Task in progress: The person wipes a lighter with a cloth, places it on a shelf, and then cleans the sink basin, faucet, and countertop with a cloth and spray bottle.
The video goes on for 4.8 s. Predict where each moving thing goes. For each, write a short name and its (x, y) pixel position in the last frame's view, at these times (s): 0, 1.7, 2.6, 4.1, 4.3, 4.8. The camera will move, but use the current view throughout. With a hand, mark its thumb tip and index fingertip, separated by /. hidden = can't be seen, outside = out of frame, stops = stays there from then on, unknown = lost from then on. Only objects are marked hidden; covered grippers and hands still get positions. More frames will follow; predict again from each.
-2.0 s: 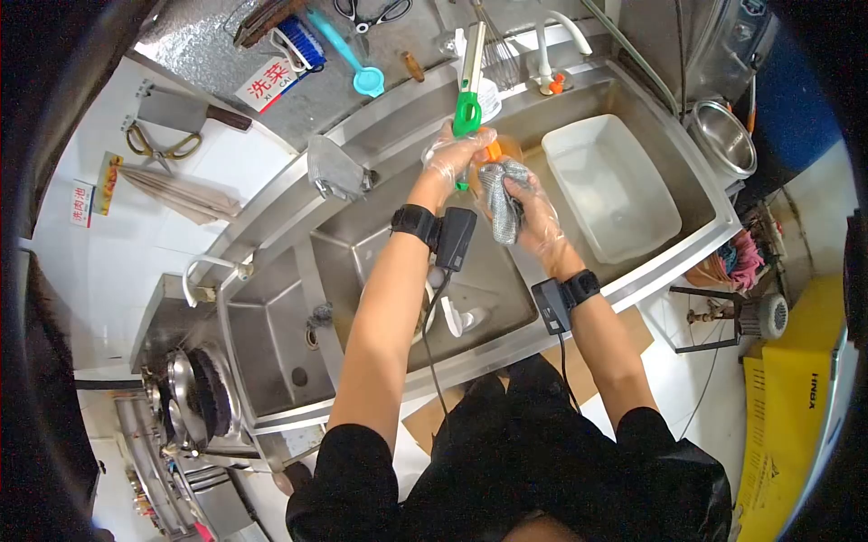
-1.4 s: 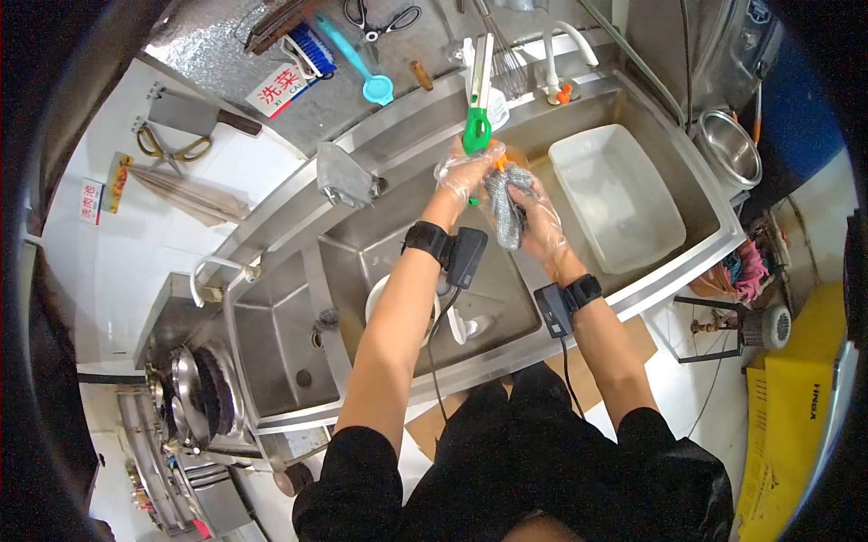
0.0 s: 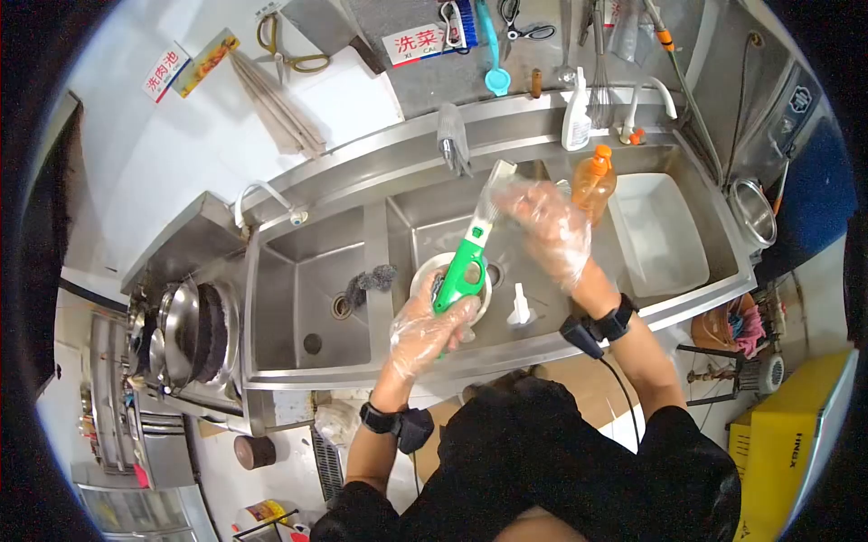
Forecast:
green and white utility lighter: (473, 241) (461, 249) (463, 246) (451, 239) stops
silver-gray scouring cloth: (511, 201) (487, 221) (488, 222) (492, 235) (481, 236) (450, 265)
left hand: (476, 303)/(458, 274) (463, 303)/(448, 275) (464, 304)/(453, 276) (463, 284)/(452, 262) (465, 294)/(447, 260) (467, 298)/(454, 270)
right hand: (523, 219)/(495, 198) (510, 233)/(479, 215) (504, 243)/(476, 227) (504, 227)/(502, 206) (491, 253)/(477, 224) (473, 270)/(447, 264)

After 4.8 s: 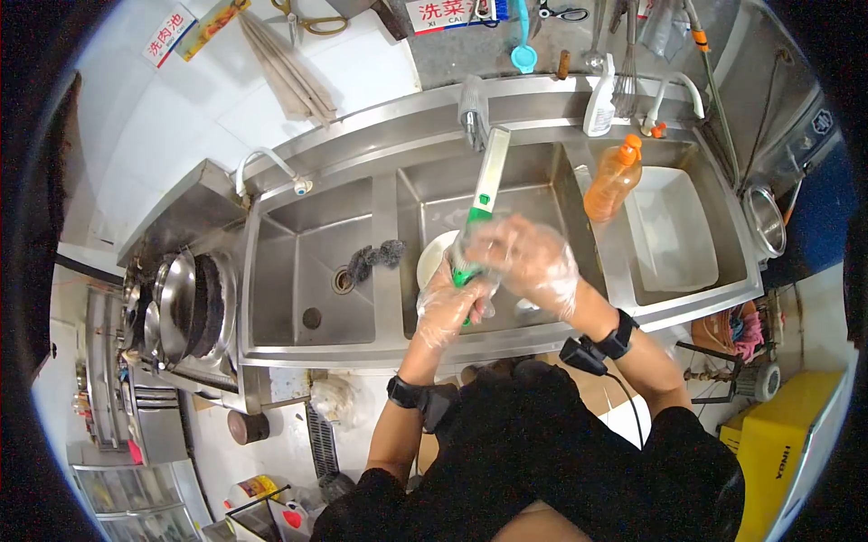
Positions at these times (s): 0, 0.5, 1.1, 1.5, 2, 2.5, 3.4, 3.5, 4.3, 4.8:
green and white utility lighter: (480, 217) (484, 231) (490, 232) (489, 238) (506, 206) (500, 209) (526, 224) (530, 222) (496, 252) (500, 250)
silver-gray scouring cloth: (479, 247) (502, 205) (511, 203) (509, 220) (481, 225) (467, 216) (452, 228) (444, 216) (452, 183) (468, 226)
left hand: (492, 283)/(478, 251) (495, 294)/(485, 268) (495, 301)/(487, 269) (496, 294)/(491, 271) (488, 239)/(506, 229) (495, 253)/(475, 230) (457, 232)/(446, 231) (446, 226)/(431, 218) (458, 210)/(474, 182) (471, 234)/(483, 214)
right hand: (502, 254)/(476, 246) (524, 219)/(498, 202) (537, 216)/(508, 199) (535, 232)/(509, 210) (510, 221)/(505, 211) (491, 240)/(486, 237) (514, 245)/(517, 229) (519, 247)/(523, 230) (496, 286)/(500, 266) (516, 282)/(521, 259)

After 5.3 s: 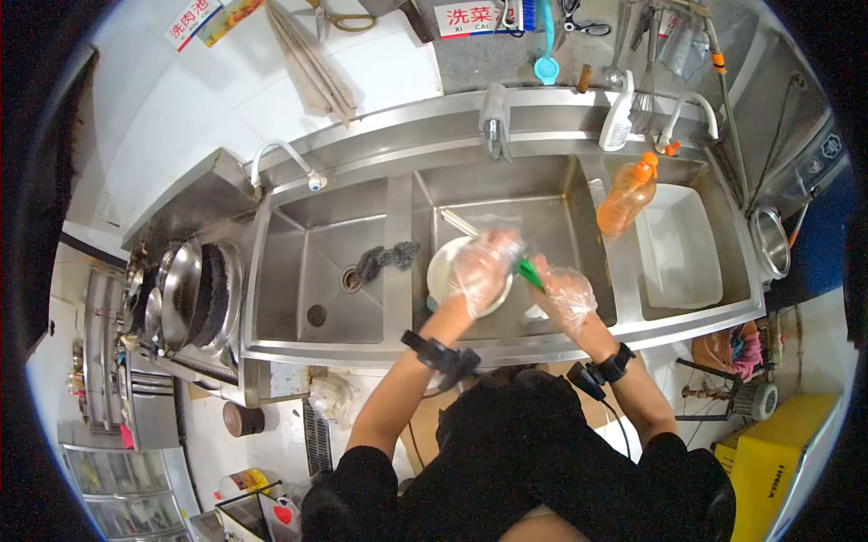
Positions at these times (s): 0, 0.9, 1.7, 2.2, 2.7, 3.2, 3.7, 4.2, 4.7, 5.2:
green and white utility lighter: (522, 266) (516, 261) (517, 273) (522, 263) (528, 278) (514, 283) (512, 275) (508, 274) (515, 269) (532, 227)
silver-gray scouring cloth: (499, 240) (488, 237) (479, 223) (454, 230) (506, 256) (490, 238) (486, 230) (492, 244) (501, 242) (469, 238)
left hand: (500, 253)/(506, 232) (487, 248)/(496, 229) (474, 242)/(492, 216) (451, 220)/(449, 205) (492, 246)/(493, 235) (488, 223)/(500, 228) (485, 218)/(499, 220) (475, 226)/(487, 228) (476, 220)/(494, 222) (461, 220)/(452, 213)
right hand: (533, 284)/(537, 266) (536, 283)/(541, 265) (519, 311)/(520, 289) (517, 302)/(519, 286) (519, 304)/(531, 279) (515, 322)/(517, 292) (512, 314)/(513, 298) (526, 304)/(524, 263) (523, 293)/(525, 254) (572, 253)/(541, 266)

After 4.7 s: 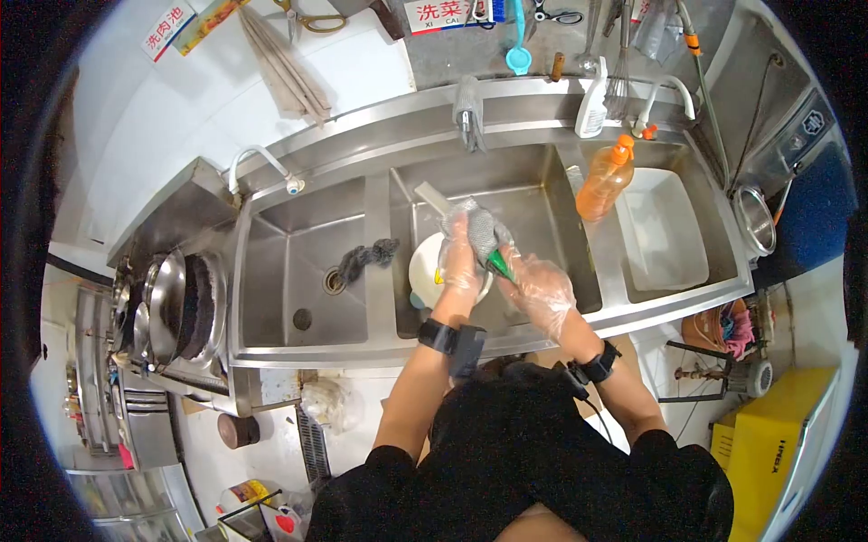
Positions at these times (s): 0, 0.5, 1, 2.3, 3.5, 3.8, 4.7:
green and white utility lighter: (494, 257) (508, 214) (512, 238) (505, 209) (508, 214) (501, 252) (513, 240)
silver-gray scouring cloth: (479, 232) (445, 229) (494, 236) (495, 233) (516, 270) (487, 217) (457, 190)
left hand: (452, 212)/(470, 213) (435, 211)/(427, 205) (500, 256)/(504, 218) (485, 260)/(507, 229) (499, 275)/(524, 255) (479, 244)/(506, 213) (447, 218)/(475, 184)
right hand: (504, 281)/(502, 242) (550, 237)/(519, 252) (546, 245)/(520, 271) (540, 248)/(516, 255) (549, 253)/(529, 258) (543, 255)/(517, 275) (551, 272)/(531, 274)

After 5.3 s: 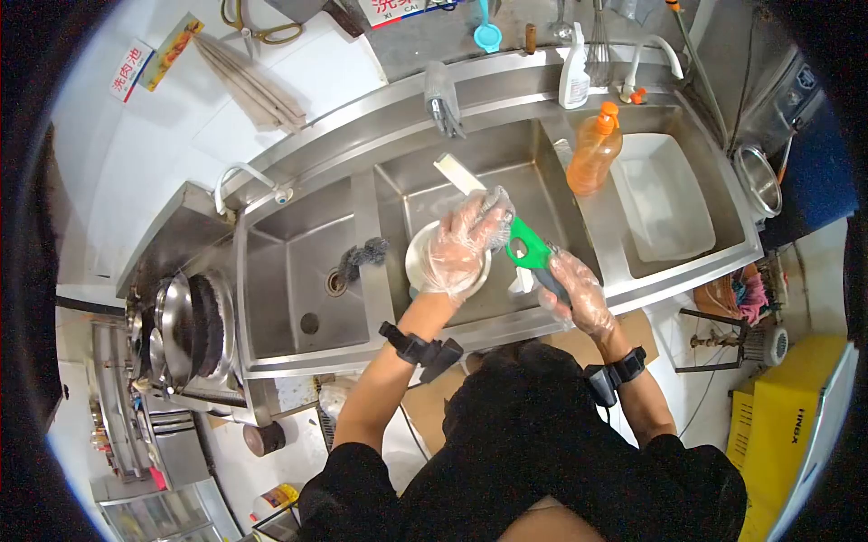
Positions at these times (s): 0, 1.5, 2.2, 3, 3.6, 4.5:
green and white utility lighter: (515, 230) (648, 252) (596, 239) (559, 238) (452, 200) (456, 228)
silver-gray scouring cloth: (491, 211) (590, 254) (614, 263) stops
beige cloth: (464, 266) (464, 266) (464, 266) (466, 266) (455, 238) (436, 207)
left hand: (464, 230)/(495, 204) (598, 267)/(598, 235) (490, 247)/(487, 247) (467, 269)/(465, 273) (425, 225)/(433, 212) (400, 186)/(416, 181)
right hand: (551, 259)/(538, 269) (658, 289)/(644, 293) (612, 273)/(612, 286) (569, 271)/(571, 277) (479, 244)/(482, 235) (463, 254)/(464, 245)

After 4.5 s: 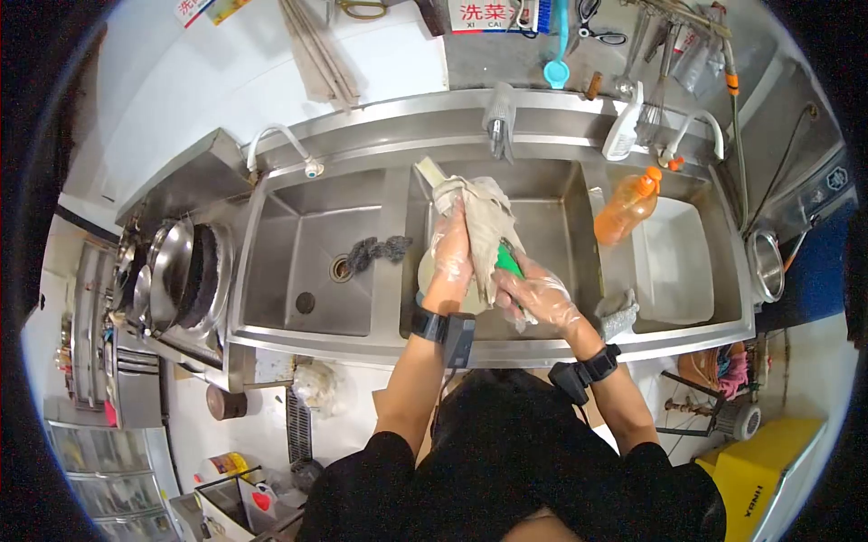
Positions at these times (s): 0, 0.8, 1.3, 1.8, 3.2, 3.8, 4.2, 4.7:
green and white utility lighter: (499, 249) (494, 236) (477, 253) (475, 249) (396, 236) (318, 365) (288, 535) outside
beige cloth: (479, 224) (431, 215) (456, 231) (463, 242) (436, 261) (373, 379) (325, 532) outside
left hand: (453, 194)/(466, 193) (397, 188)/(427, 174) (438, 199)/(447, 197) (440, 205)/(453, 205) (414, 255)/(391, 248) (349, 395)/(355, 364) (326, 536)/(318, 521) outside
right hand: (501, 276)/(500, 267) (515, 287)/(512, 285) (479, 283)/(485, 282) (497, 275)/(491, 278) (451, 273)/(439, 225) (389, 391)/(375, 368) (356, 524)/(323, 511) outside

